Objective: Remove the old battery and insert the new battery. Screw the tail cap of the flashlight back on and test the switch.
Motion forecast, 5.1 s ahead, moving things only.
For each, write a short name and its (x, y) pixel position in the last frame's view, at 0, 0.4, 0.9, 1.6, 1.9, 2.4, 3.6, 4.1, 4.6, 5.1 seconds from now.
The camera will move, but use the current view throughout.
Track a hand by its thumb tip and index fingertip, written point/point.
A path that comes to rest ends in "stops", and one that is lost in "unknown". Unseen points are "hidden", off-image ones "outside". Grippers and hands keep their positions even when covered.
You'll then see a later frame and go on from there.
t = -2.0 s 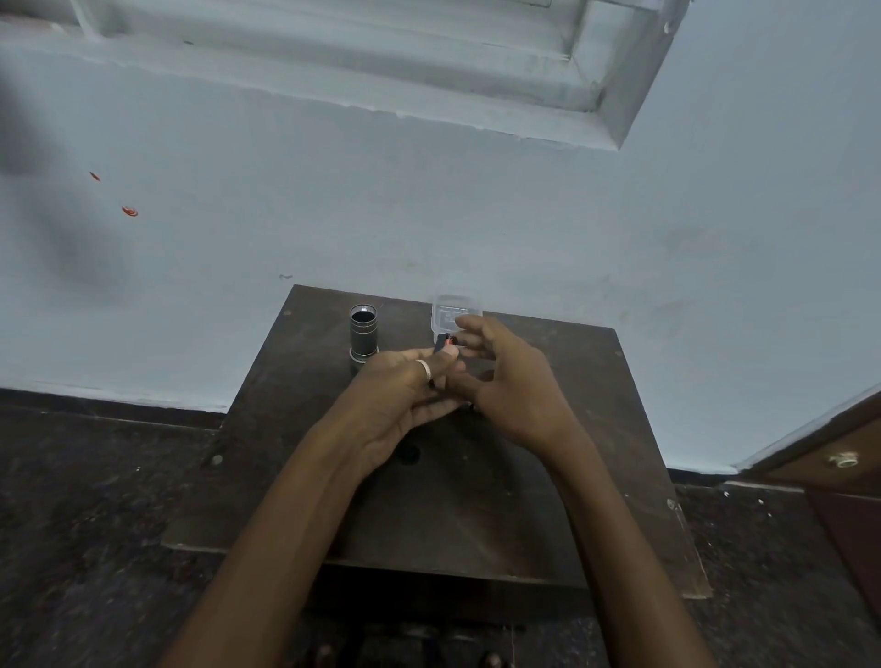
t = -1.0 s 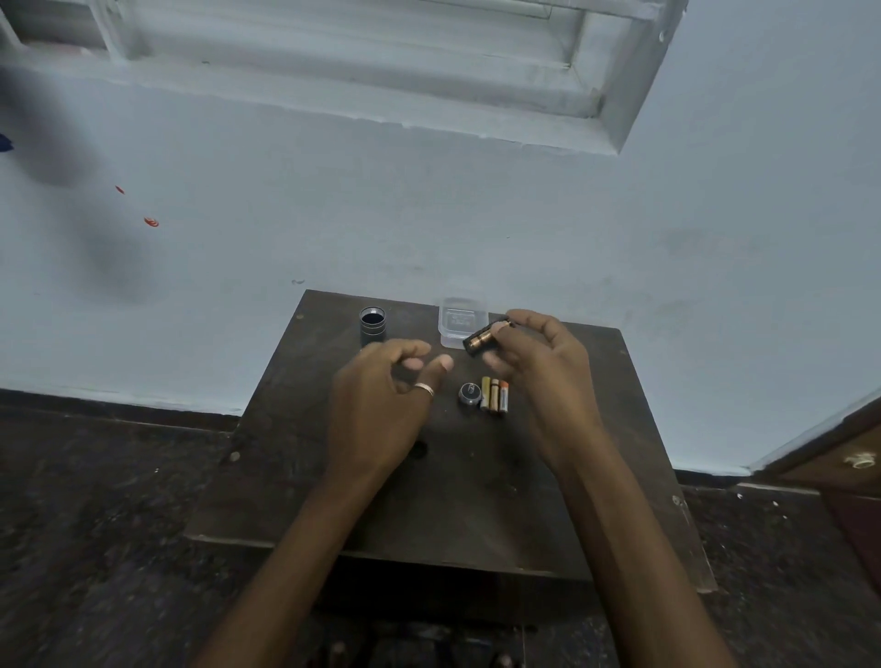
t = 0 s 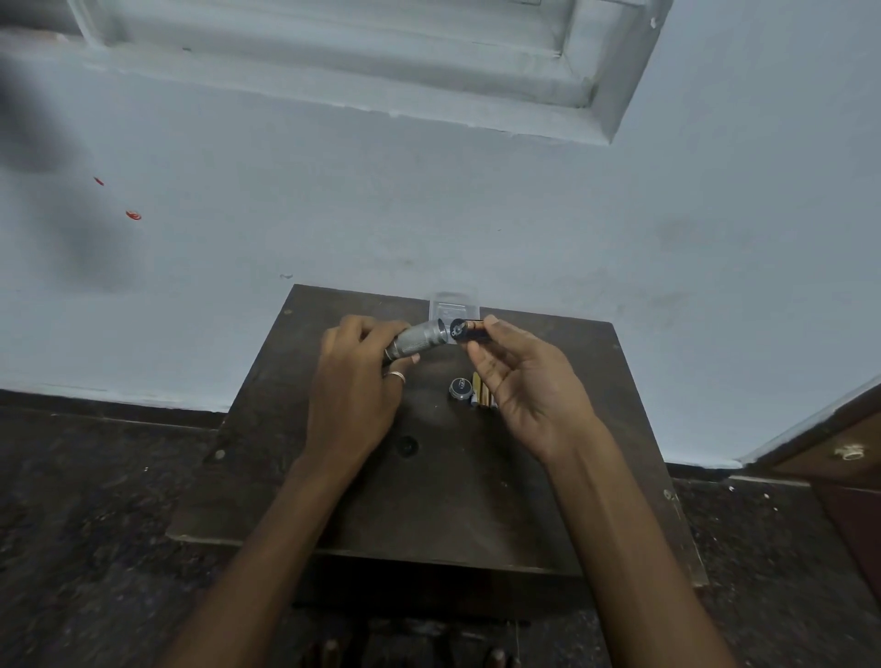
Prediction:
flashlight tail cap: (460, 388) (460, 388) (460, 388) (463, 329) (470, 321) (452, 341) (450, 353) stops
left hand: (407, 358)/(407, 325) (415, 360)/(416, 325) (408, 354)/(404, 322) (407, 348)/(402, 317) (408, 351)/(403, 317) (405, 367)/(411, 335) (392, 370)/(407, 335) stops
right hand: (484, 324)/(480, 323) (477, 319)/(488, 314) (467, 358)/(470, 364) (458, 343)/(462, 317) (467, 332)/(472, 311) (451, 359)/(455, 329) (449, 369)/(450, 343) (453, 336)/(457, 380) (447, 343)/(446, 346) (455, 333)/(450, 390)

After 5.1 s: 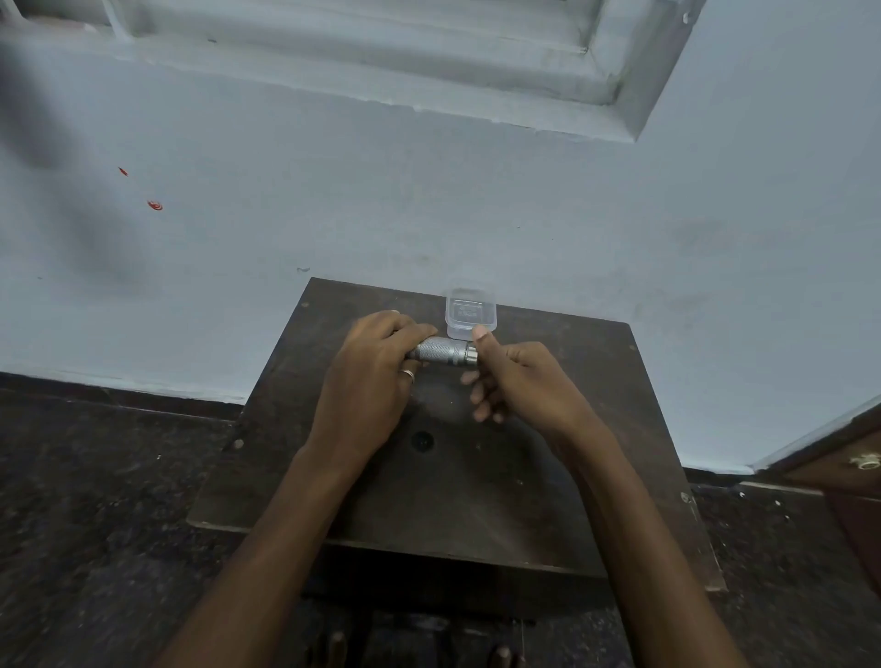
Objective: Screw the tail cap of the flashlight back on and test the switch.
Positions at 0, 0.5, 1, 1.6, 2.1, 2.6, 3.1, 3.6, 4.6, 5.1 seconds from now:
flashlight tail cap: (471, 354) (469, 347) (472, 355) (490, 342) (487, 347) (486, 352) (479, 350) (477, 345) stops
left hand: (405, 365)/(427, 331) (402, 365)/(423, 328) (408, 363)/(428, 327) (407, 305)/(421, 335) (408, 305)/(421, 328) (410, 304)/(424, 327) (405, 302)/(419, 327) (400, 303)/(415, 326) (402, 303)/(419, 326) (395, 300)/(412, 323)
right hand: (474, 329)/(467, 387) (465, 363)/(466, 346) (471, 333)/(467, 369) (478, 354)/(477, 332) (491, 320)/(474, 348) (488, 326)/(478, 375) (479, 344)/(474, 367) (477, 368)/(478, 338) (475, 350)/(471, 361) (471, 363)/(474, 333)

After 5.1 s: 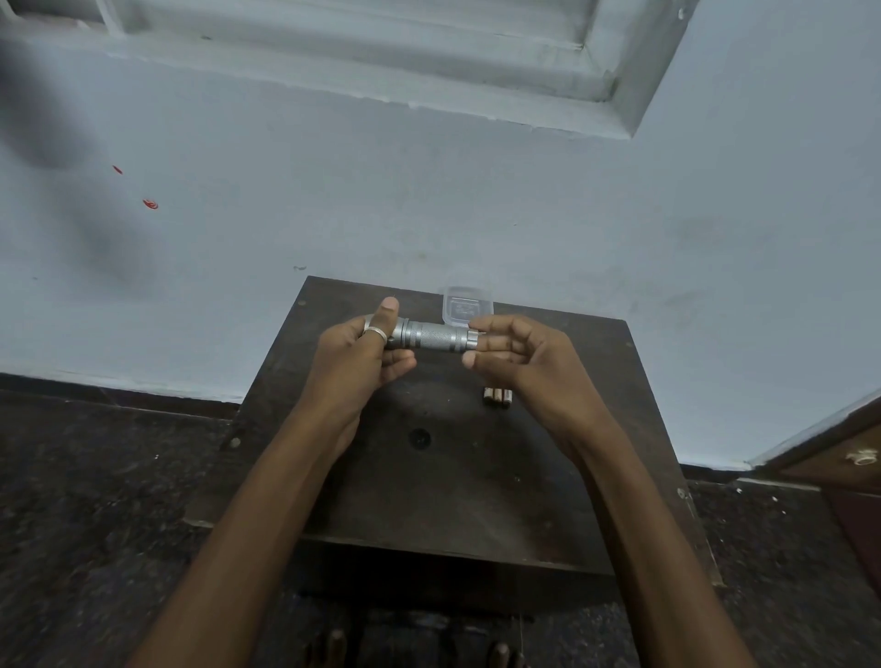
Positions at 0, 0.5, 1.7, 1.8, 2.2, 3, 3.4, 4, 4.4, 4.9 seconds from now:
silver flashlight body: (420, 335) (426, 338) (428, 340) (431, 343) (445, 340) (453, 335) (473, 332) (502, 316) (508, 310) (511, 307)
flashlight tail cap: (471, 339) (473, 345) (474, 346) (474, 353) (491, 349) (504, 322) (526, 320) (555, 305) (562, 299) (565, 296)
left hand: (392, 298)/(409, 321) (397, 299)/(412, 322) (402, 301)/(419, 324) (408, 304)/(423, 326) (420, 314)/(430, 317) (376, 283)/(431, 314) (312, 268)/(388, 297) (303, 262)/(381, 291) (282, 256)/(381, 282) (274, 254)/(378, 276)
right hand: (468, 361)/(471, 330) (477, 327)/(467, 369) (472, 319)/(481, 370) (476, 317)/(492, 375) (495, 306)/(488, 372) (479, 307)/(502, 315) (501, 303)/(515, 315) (534, 294)/(547, 299) (541, 284)/(554, 292) (544, 282)/(557, 291)

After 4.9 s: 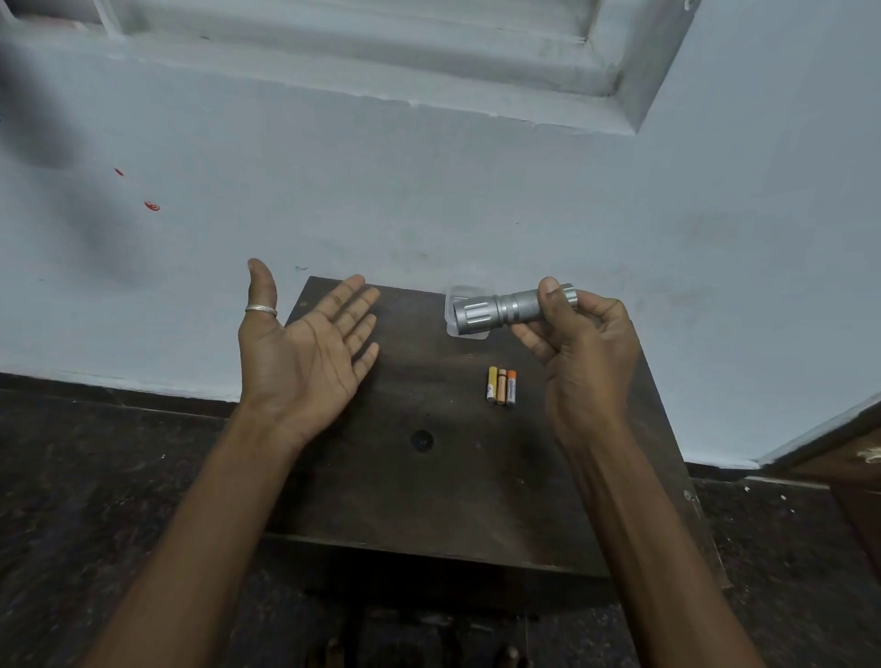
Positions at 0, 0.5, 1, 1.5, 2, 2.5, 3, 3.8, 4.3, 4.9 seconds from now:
silver flashlight body: (513, 307) (499, 309) (472, 319) (479, 287) (469, 313) (482, 327) (502, 321) (490, 305) (444, 311) (446, 322)
flashlight tail cap: (569, 296) (552, 293) (525, 300) (521, 311) (510, 295) (505, 293) (531, 289) (544, 286) (495, 287) (483, 294)
left hand: (273, 256)/(379, 277) (274, 256)/(377, 277) (284, 255)/(377, 279) (276, 260)/(362, 279) (282, 260)/(366, 283) (291, 262)/(374, 289) (294, 263)/(374, 290) (285, 260)/(381, 284) (268, 260)/(377, 277) (421, 312)/(416, 288)
right hand: (547, 282)/(560, 291) (531, 283)/(545, 290) (502, 291)/(522, 289) (480, 302)/(517, 300) (472, 308)/(516, 283) (481, 304)/(523, 273) (508, 292)/(546, 274) (521, 284)/(545, 284) (473, 289)/(494, 290) (457, 300)/(499, 280)

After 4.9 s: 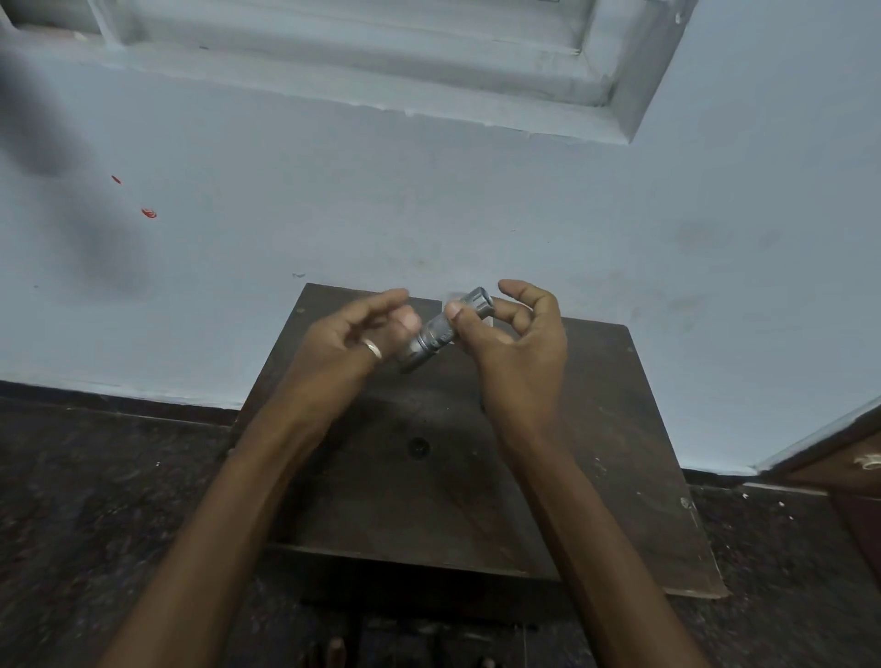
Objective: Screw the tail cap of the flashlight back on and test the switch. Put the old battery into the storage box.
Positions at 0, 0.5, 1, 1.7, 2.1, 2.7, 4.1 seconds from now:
silver flashlight body: (442, 329) (380, 297) (338, 273) stops
flashlight tail cap: (479, 302) (387, 267) (334, 246) stops
orange and silver battery: (507, 393) (507, 393) (507, 393) (510, 391) (503, 378) (503, 380) (456, 318)
left hand: (417, 319)/(412, 295) (365, 331)/(382, 306) (338, 308)/(334, 285) (491, 396)/(484, 388) (489, 413)/(483, 398) (482, 376)/(460, 373) (436, 298)/(443, 297)
right hand: (453, 307)/(495, 288) (364, 306)/(376, 309) (329, 289)/(344, 286) (511, 382)/(519, 401) (500, 387)/(516, 388) (511, 376)/(519, 371) (476, 306)/(472, 298)

